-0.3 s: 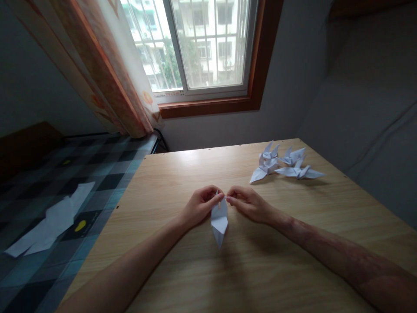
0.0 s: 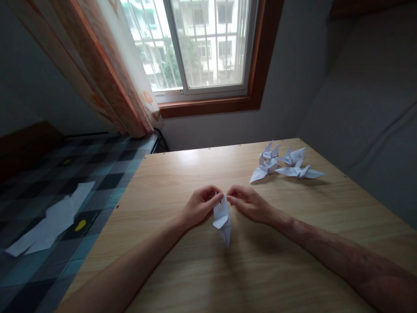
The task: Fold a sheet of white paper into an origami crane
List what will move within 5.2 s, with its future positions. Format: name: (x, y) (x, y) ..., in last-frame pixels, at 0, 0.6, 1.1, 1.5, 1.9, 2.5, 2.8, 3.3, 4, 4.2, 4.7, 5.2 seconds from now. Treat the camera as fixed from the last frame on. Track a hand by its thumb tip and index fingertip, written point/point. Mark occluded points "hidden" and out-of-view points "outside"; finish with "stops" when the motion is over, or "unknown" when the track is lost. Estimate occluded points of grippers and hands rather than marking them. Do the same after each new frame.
white paper origami crane: (222, 220) (219, 203) (222, 201) (227, 191) (228, 194) (225, 193) (225, 194) (224, 192) stops
left hand: (225, 195)/(223, 199) (214, 183)/(212, 185) (214, 183)/(213, 186) (232, 213)/(222, 195) (220, 196)/(225, 194) (224, 197)/(224, 194) (220, 196)/(222, 197) (217, 193)/(218, 194) (216, 192)/(218, 192) (216, 193)/(217, 193) (210, 191)/(213, 192) (209, 190)/(212, 189)
right hand: (227, 199)/(229, 204) (224, 211)/(222, 205) (226, 202)/(222, 200) (230, 193)/(228, 190) (227, 201)/(223, 191) (229, 193)/(229, 196) (229, 195)/(230, 197) (231, 191)/(232, 194) (232, 190)/(231, 192) (235, 189)/(232, 190) (237, 193)/(233, 188) (236, 199)/(235, 186)

